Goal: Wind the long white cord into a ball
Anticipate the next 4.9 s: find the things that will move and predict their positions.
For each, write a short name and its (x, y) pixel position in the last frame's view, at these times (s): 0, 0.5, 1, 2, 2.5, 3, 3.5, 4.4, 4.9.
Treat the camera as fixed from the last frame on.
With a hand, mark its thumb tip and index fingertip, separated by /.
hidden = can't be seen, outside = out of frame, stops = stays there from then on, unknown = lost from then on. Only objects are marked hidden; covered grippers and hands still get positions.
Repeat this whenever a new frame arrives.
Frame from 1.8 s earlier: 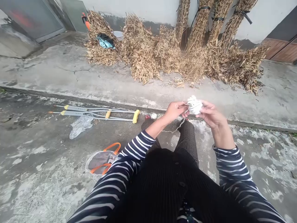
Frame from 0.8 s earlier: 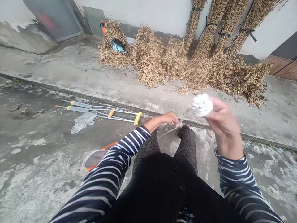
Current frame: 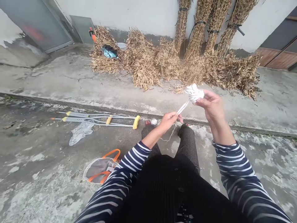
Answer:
white cord with wound ball: (195, 94) (227, 84) (190, 97) (181, 113) (175, 133) (189, 112) (190, 110) (185, 110) (194, 105)
left hand: (179, 115)/(180, 118) (169, 123)/(170, 125) (189, 108)/(189, 101) (173, 110)/(174, 112) (165, 94)/(167, 94) (172, 119)/(172, 114) (181, 121)/(182, 123) (184, 117)/(186, 115) (178, 133)/(175, 136)
right hand: (194, 99)/(197, 92) (224, 94)/(231, 82) (192, 102)/(194, 94) (186, 113)/(180, 112) (178, 135)/(175, 124) (188, 117)/(190, 110) (189, 114)/(190, 107) (185, 115)/(186, 108) (193, 109)/(193, 104)

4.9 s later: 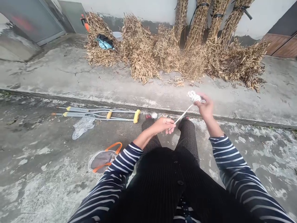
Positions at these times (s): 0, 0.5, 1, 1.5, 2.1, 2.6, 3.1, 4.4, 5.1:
white cord with wound ball: (195, 97) (174, 118) (194, 96) (190, 98) (203, 92) (196, 97) (193, 103) (191, 101) (190, 95)
left hand: (177, 125)/(175, 129) (170, 98)/(170, 101) (174, 124)/(172, 127) (183, 108)/(184, 102) (175, 121)/(174, 124) (175, 110)/(176, 104) (178, 115)/(178, 119) (173, 129)/(171, 131) (186, 103)/(187, 97)
right hand: (193, 101)/(194, 96) (177, 121)/(176, 115) (190, 103)/(195, 95) (189, 103)/(191, 97) (202, 96)/(204, 91) (195, 101)/(196, 93) (194, 107)/(191, 100) (192, 103)/(194, 98) (191, 97)/(192, 91)

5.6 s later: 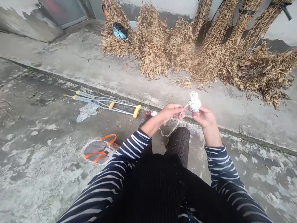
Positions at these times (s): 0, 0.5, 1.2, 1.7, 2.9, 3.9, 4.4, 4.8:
white cord with wound ball: (194, 102) (197, 96) (184, 102) (186, 107) (188, 106) (171, 122) (181, 108) (171, 124)
left hand: (186, 109)/(185, 112) (163, 124)/(162, 125) (175, 110)/(176, 111) (173, 120)/(174, 120) (171, 132)/(170, 135) (172, 111)/(170, 115) (171, 126)/(169, 130) (170, 112)/(168, 116)
right hand: (194, 107)/(194, 100) (196, 102)/(199, 92) (185, 108)/(186, 100) (184, 114)/(185, 102) (187, 113)/(188, 106) (173, 126)/(174, 119) (181, 114)/(185, 107) (175, 128)/(173, 119)

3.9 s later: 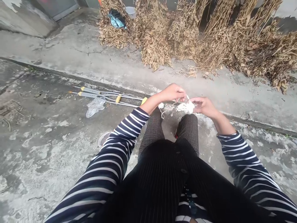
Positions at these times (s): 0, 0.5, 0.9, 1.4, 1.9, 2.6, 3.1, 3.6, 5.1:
white cord with wound ball: (186, 107) (195, 93) (187, 109) (195, 94) (193, 99) (221, 71) (202, 85) (204, 90) (198, 105)
left hand: (187, 96)/(186, 100) (186, 111)/(184, 115) (185, 97)/(183, 101) (187, 103)/(185, 108) (186, 103)/(185, 105) (178, 105)/(177, 109) (180, 95)/(183, 85) (182, 113)/(182, 115) (182, 118)/(182, 121)
right hand: (189, 110)/(188, 104) (195, 99)/(199, 92) (190, 112)/(188, 104) (195, 99)/(195, 92) (195, 105)/(193, 97) (216, 78)/(224, 68) (202, 89)/(204, 77) (201, 95)/(201, 87) (194, 109)/(200, 99)

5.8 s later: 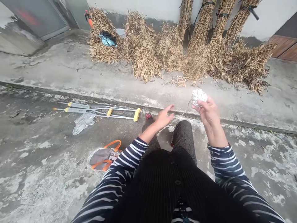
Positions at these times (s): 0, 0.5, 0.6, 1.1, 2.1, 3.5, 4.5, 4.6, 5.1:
white cord with wound ball: (199, 97) (194, 99) (194, 99) (189, 111) (204, 91) (206, 73) (173, 120) (172, 121) (183, 105)
left hand: (173, 115)/(175, 106) (190, 118)/(188, 117) (191, 120)/(189, 120) (178, 120)/(176, 126) (174, 117)/(175, 122) (172, 111)/(173, 104) (165, 103)/(166, 108) (167, 105)/(167, 109) (173, 109)/(175, 105)
right hand: (196, 100)/(200, 96) (192, 101)/(196, 98) (191, 101)/(196, 97) (191, 113)/(188, 107) (201, 95)/(204, 90) (202, 83)/(205, 70) (176, 123)/(172, 116) (176, 124)/(173, 115) (182, 110)/(183, 101)

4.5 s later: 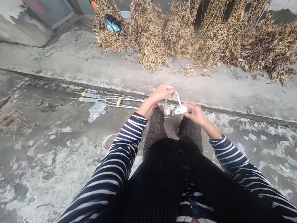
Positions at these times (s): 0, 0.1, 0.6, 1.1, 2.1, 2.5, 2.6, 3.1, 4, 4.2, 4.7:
white cord with wound ball: (181, 110) (180, 112) (193, 95) (201, 87) (193, 102) (233, 69) (258, 56) (203, 84) (211, 79) (195, 97) (188, 107)
left hand: (174, 92)/(175, 97) (176, 94)/(176, 99) (181, 99)/(184, 95) (186, 105)/(186, 107) (180, 102)/(178, 106) (179, 107)/(176, 110) (174, 103)/(171, 106) (189, 91)/(190, 82) (182, 113)/(181, 116) (181, 104)/(180, 109) (179, 104)/(179, 106)
right hand: (184, 114)/(180, 107) (184, 115)/(181, 105) (193, 100)/(194, 90) (200, 92)/(201, 85) (193, 108)/(195, 94) (229, 76)/(231, 72) (253, 66)/(260, 57) (204, 89)/(202, 79) (209, 82)/(212, 75) (198, 100)/(194, 95) (189, 113)/(192, 98)

